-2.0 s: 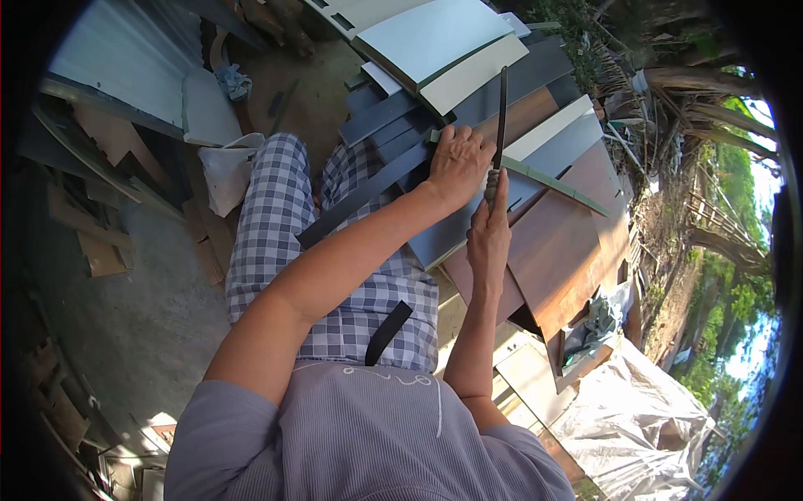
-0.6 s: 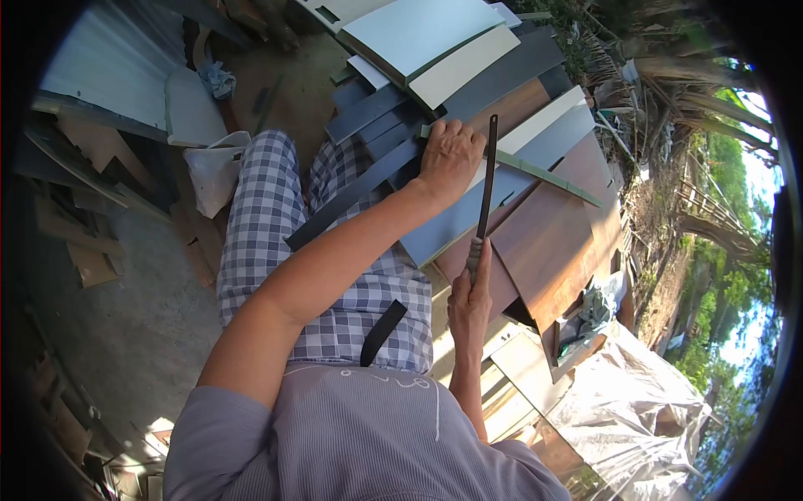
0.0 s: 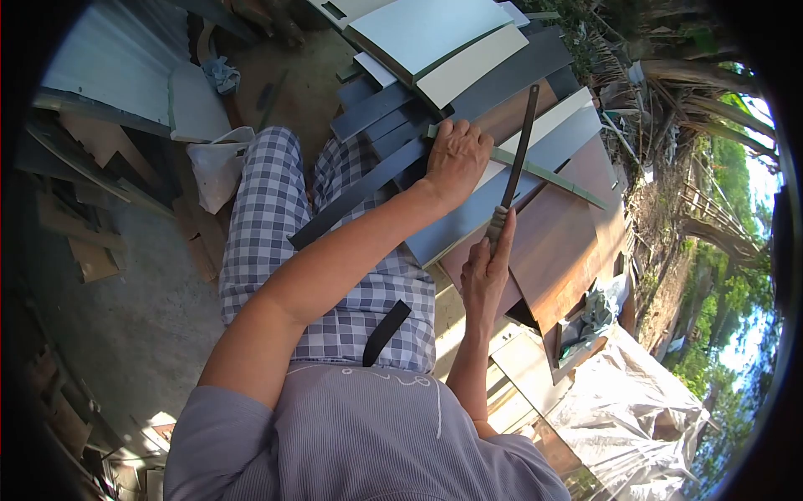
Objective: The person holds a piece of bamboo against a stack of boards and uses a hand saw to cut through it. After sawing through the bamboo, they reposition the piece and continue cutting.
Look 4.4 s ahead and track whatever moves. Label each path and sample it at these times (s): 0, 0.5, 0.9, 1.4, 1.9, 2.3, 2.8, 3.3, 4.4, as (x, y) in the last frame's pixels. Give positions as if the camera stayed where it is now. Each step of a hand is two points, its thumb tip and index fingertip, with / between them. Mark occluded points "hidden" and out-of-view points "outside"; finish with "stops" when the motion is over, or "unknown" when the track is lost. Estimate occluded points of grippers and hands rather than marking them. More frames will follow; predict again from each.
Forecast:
hand saw with narrow dark blade: (516, 174) (495, 182) (493, 182) (492, 183) (492, 142) (506, 186) (497, 183) (494, 182) (499, 157)
right hand: (483, 241)/(512, 213) (472, 247)/(496, 217) (472, 245)/(495, 215) (473, 247)/(494, 214) (476, 207)/(496, 174) (482, 254)/(503, 223) (475, 248)/(498, 216) (474, 246)/(496, 214) (478, 223)/(500, 190)

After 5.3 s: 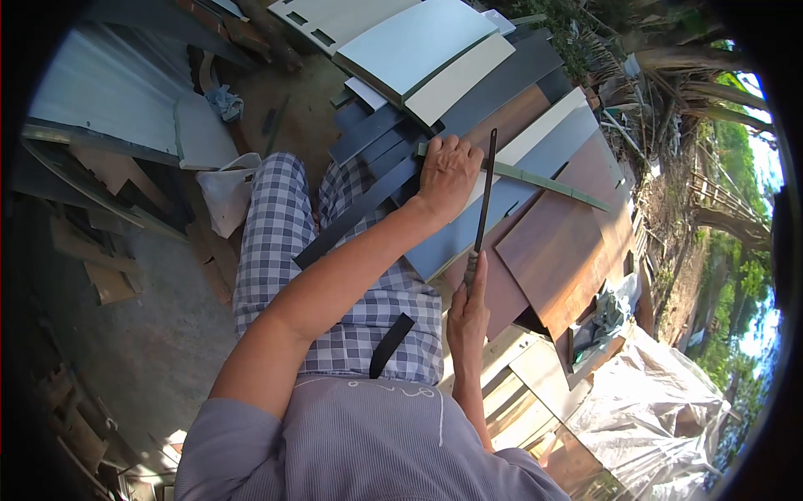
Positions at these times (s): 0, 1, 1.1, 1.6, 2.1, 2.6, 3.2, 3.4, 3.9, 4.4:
hand saw with narrow dark blade: (483, 219) (478, 224) (481, 214) (499, 212) (487, 212) (490, 181) (489, 193) (492, 166) (510, 251) (495, 231)
right hand: (464, 286)/(484, 252) (462, 295)/(481, 260) (467, 282)/(486, 245) (480, 277)/(503, 244) (471, 279)/(491, 245) (481, 243)/(502, 208) (475, 258)/(495, 222) (477, 229)/(497, 192) (477, 317)/(504, 289) (472, 295)/(498, 267)

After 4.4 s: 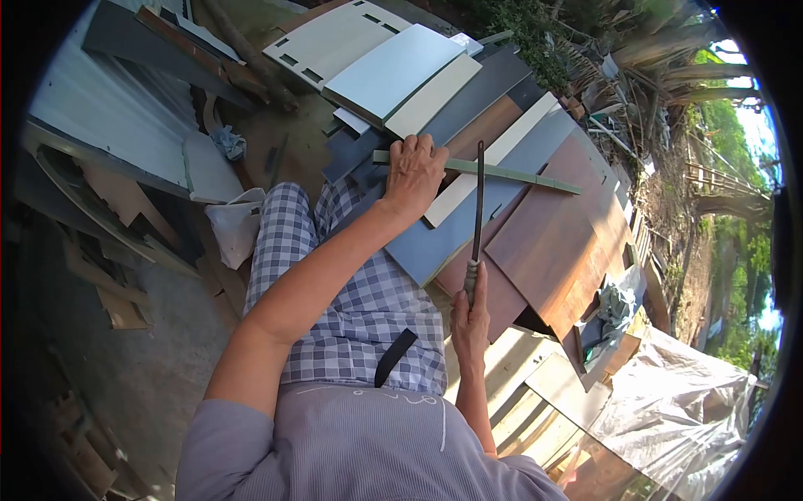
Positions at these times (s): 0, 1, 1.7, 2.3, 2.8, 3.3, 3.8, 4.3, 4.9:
hand saw with narrow dark blade: (478, 229) (482, 224) (478, 214) (477, 229) (475, 201) (477, 166) (474, 218) (476, 200) (477, 167)
left hand: (439, 172)/(440, 157) (465, 172)/(465, 168) stops
right hand: (464, 293)/(485, 263) (468, 285)/(487, 256) (468, 275)/(485, 243) (465, 291)/(482, 258) (468, 258)/(482, 226) (469, 217)/(485, 187) (461, 276)/(478, 244) (465, 259)/(480, 229) (471, 216)/(485, 187)

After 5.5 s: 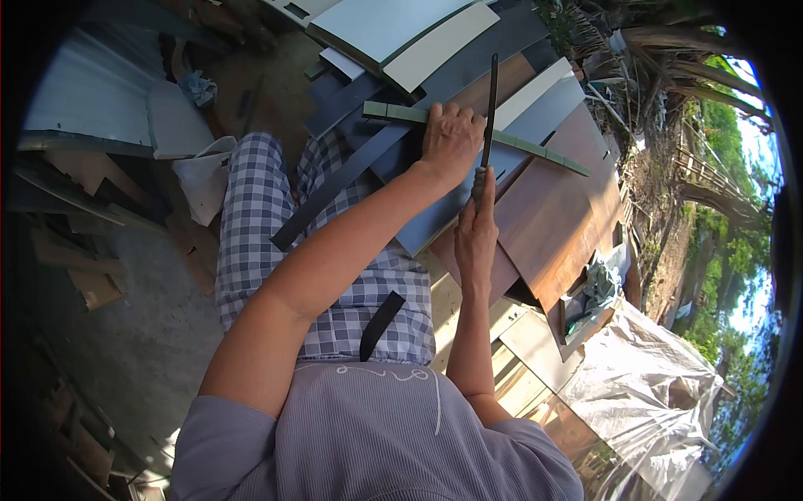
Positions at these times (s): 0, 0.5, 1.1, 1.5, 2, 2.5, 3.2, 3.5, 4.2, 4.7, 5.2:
hand saw with narrow dark blade: (488, 142) (481, 175) (486, 153) (483, 191) (487, 163) (486, 173) (483, 177) (487, 151) (483, 163) (479, 185) (487, 133)
right hand: (471, 201)/(492, 170) (463, 237)/(484, 204) (472, 212)/(494, 178) (470, 258)/(489, 221) (477, 228)/(495, 192) (471, 242)/(490, 203) (469, 245)/(489, 207) (474, 211)/(494, 175) (465, 225)/(485, 188) (457, 253)/(478, 217) (471, 191)/(491, 159)

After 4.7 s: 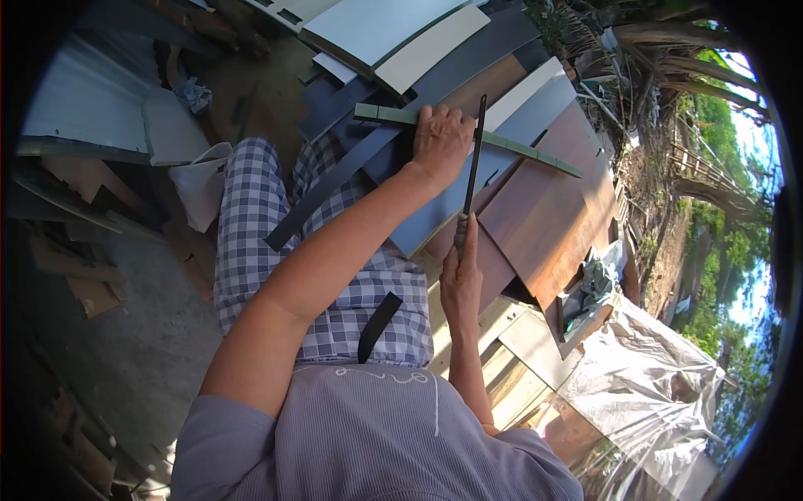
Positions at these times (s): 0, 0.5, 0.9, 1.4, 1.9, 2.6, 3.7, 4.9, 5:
hand saw with narrow dark blade: (472, 184) (479, 133) (475, 166) (478, 144) (493, 153) (476, 177) (477, 162) (475, 159) (476, 136)
right hand: (452, 252)/(472, 216) (464, 190)/(483, 158) (458, 228)/(477, 195) (461, 204)/(480, 172) (476, 210)/(500, 181) (461, 237)/(483, 205) (463, 222)/(483, 188) (460, 222)/(480, 189) (460, 198)/(479, 164)

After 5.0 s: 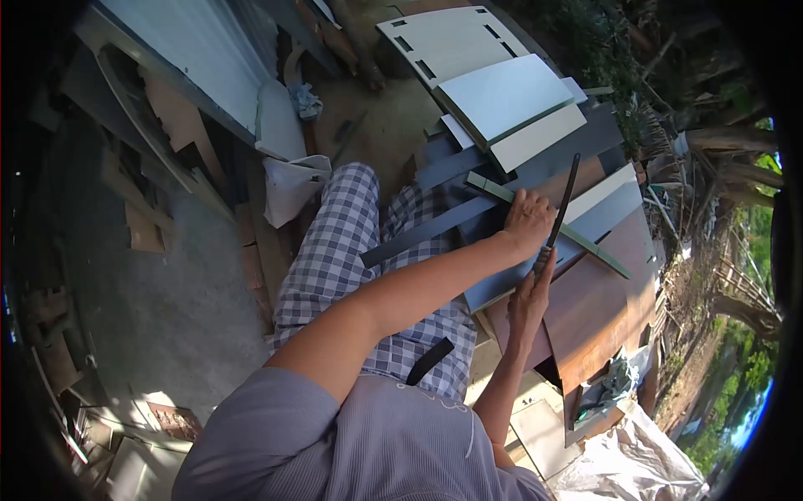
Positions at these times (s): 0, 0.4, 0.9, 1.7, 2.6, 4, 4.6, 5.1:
hand saw with narrow dark blade: (556, 225) (542, 262) (554, 231) (552, 235) (545, 245) (542, 248) (552, 225) (549, 234)
right hand: (530, 273)/(552, 250) (513, 313)/(539, 291) (529, 278)/(553, 256) (526, 283)/(550, 260) (515, 294)/(540, 270) (515, 299)/(538, 275) (530, 271)/(552, 246) (523, 283)/(547, 258)

